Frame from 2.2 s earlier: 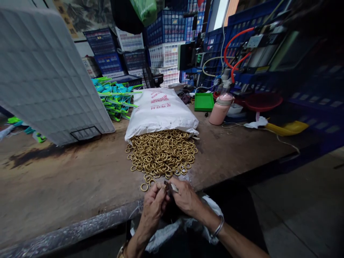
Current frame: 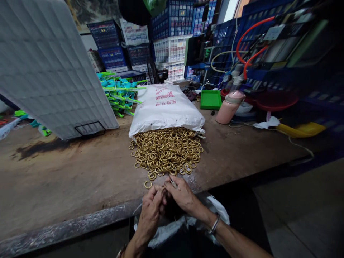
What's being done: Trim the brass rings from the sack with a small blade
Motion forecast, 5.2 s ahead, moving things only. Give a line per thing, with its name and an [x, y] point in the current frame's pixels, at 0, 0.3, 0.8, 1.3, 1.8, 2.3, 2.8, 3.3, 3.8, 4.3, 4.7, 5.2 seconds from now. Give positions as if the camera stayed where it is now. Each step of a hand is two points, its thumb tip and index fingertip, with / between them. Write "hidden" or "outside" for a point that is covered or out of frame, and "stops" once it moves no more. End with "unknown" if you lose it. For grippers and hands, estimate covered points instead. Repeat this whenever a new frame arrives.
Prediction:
small blade with white handle: [173, 182] [169, 188] [166, 181] [151, 180] [160, 186] [167, 181] [169, 180] [163, 187] [149, 182] [153, 179] [161, 183] [163, 183]
brass ring: [163, 188] [162, 188] [160, 197] [139, 200] hidden hidden hidden hidden hidden hidden hidden hidden
brass ring: hidden hidden hidden hidden [153, 189] [158, 187] [158, 188] [156, 189] [133, 196] [134, 201] hidden hidden
left hand: [163, 188]/[164, 199] [161, 187]/[161, 194] [157, 196]/[157, 205] [139, 193]/[141, 192] [150, 187]/[153, 189] [156, 186]/[159, 192] [157, 186]/[158, 193] [157, 189]/[156, 199] [132, 189]/[136, 194] [134, 189]/[137, 193] [150, 188]/[152, 187] [155, 188]/[156, 193]
right hand: [166, 182]/[166, 189] [171, 191]/[166, 192] [173, 187]/[167, 183] [158, 181]/[154, 175] [159, 189]/[156, 188] [160, 181]/[162, 187] [163, 180]/[163, 187] [169, 192]/[162, 190] [158, 184]/[152, 179] [158, 182]/[155, 181] [153, 188]/[156, 193] [156, 185]/[158, 190]

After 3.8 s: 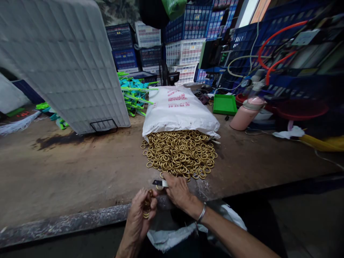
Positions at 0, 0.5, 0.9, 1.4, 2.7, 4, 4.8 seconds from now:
small blade with white handle: [161, 183] [166, 180] [175, 186] [178, 185] [183, 184] [185, 180] [181, 182]
brass ring: hidden hidden [167, 190] [171, 189] [172, 189] [176, 191] [173, 187]
left hand: [148, 188]/[152, 193] [150, 188]/[152, 192] [165, 189]/[166, 189] [171, 190]/[170, 195] [171, 189]/[169, 196] [177, 194]/[179, 192] [175, 187]/[175, 196]
right hand: [170, 186]/[164, 180] [170, 183]/[167, 183] [168, 189]/[170, 195] [171, 187]/[172, 192] [175, 182]/[176, 191] [175, 181]/[179, 190] [174, 181]/[177, 193]

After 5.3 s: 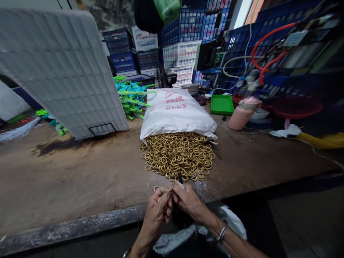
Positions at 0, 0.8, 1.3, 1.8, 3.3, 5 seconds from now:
small blade with white handle: [181, 181] [180, 186] [180, 181] [179, 185] [173, 196] [141, 173]
brass ring: [171, 191] [170, 189] [172, 191] [170, 191] [167, 197] hidden
left hand: [168, 190]/[170, 198] [170, 189]/[169, 199] [170, 193]/[171, 187] [171, 192]/[174, 196] [166, 196]/[166, 198] [137, 193]/[138, 197]
right hand: [172, 183]/[174, 197] [172, 185]/[173, 192] [172, 187]/[174, 191] [172, 184]/[174, 195] [172, 200]/[171, 205] [149, 172]/[145, 170]

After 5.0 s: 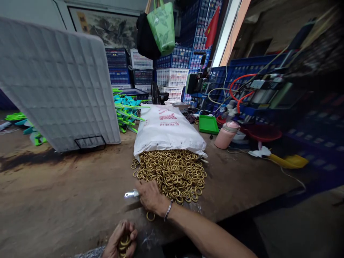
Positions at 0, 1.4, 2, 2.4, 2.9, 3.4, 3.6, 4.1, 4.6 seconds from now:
small blade with white handle: [132, 194] [187, 214] [172, 225] [176, 217] [147, 217] [155, 214] [175, 208] [198, 209] [197, 215]
brass ring: [150, 216] [150, 216] [150, 216] [150, 216] [160, 216] [170, 216] [174, 216] [198, 213] hidden
brass ring: hidden [178, 224] [174, 229] [188, 252] hidden hidden hidden hidden hidden
left hand: [129, 221]/[129, 226] [178, 225]/[177, 234] [177, 223]/[173, 230] [187, 251]/outside [174, 246]/[175, 243] outside outside outside/[193, 256] [193, 257]/[193, 253]
right hand: [142, 193]/[138, 190] [181, 216]/[181, 226] [181, 232]/[173, 226] [187, 224]/[179, 218] [153, 220]/[150, 211] [164, 216]/[158, 212] [177, 212]/[173, 211] [202, 210]/[197, 207] [203, 214]/[197, 208]

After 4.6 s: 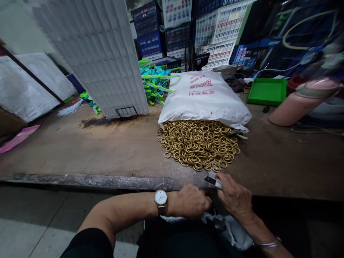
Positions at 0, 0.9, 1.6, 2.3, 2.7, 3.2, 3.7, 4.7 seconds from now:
left hand: [202, 206]/[203, 205] [201, 206]/[202, 205] [200, 206]/[201, 206] [200, 206]/[201, 206] [200, 205]/[201, 206] [200, 206]/[200, 207] [203, 208]/[203, 206] [199, 184]/[200, 188]

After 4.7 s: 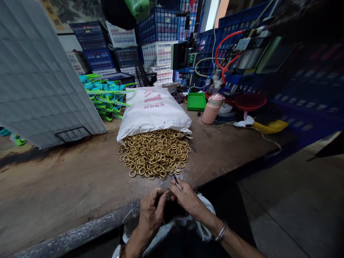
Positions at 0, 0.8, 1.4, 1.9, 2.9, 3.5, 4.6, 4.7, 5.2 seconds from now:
small blade with white handle: hidden [171, 195] [179, 175] [175, 170] [174, 180] [170, 185] [179, 169] [178, 168] [174, 178]
brass ring: [167, 193] [163, 195] [167, 199] [161, 199] hidden hidden hidden hidden hidden
brass ring: hidden hidden hidden hidden [165, 187] [163, 187] [161, 193] [161, 195] hidden
left hand: [165, 195]/[167, 199] [164, 192]/[165, 201] [166, 199]/[168, 206] [159, 191]/[163, 197] [167, 187]/[168, 193] [162, 187]/[164, 194] [161, 191]/[163, 194] [162, 193]/[162, 190] [162, 186]/[162, 186]

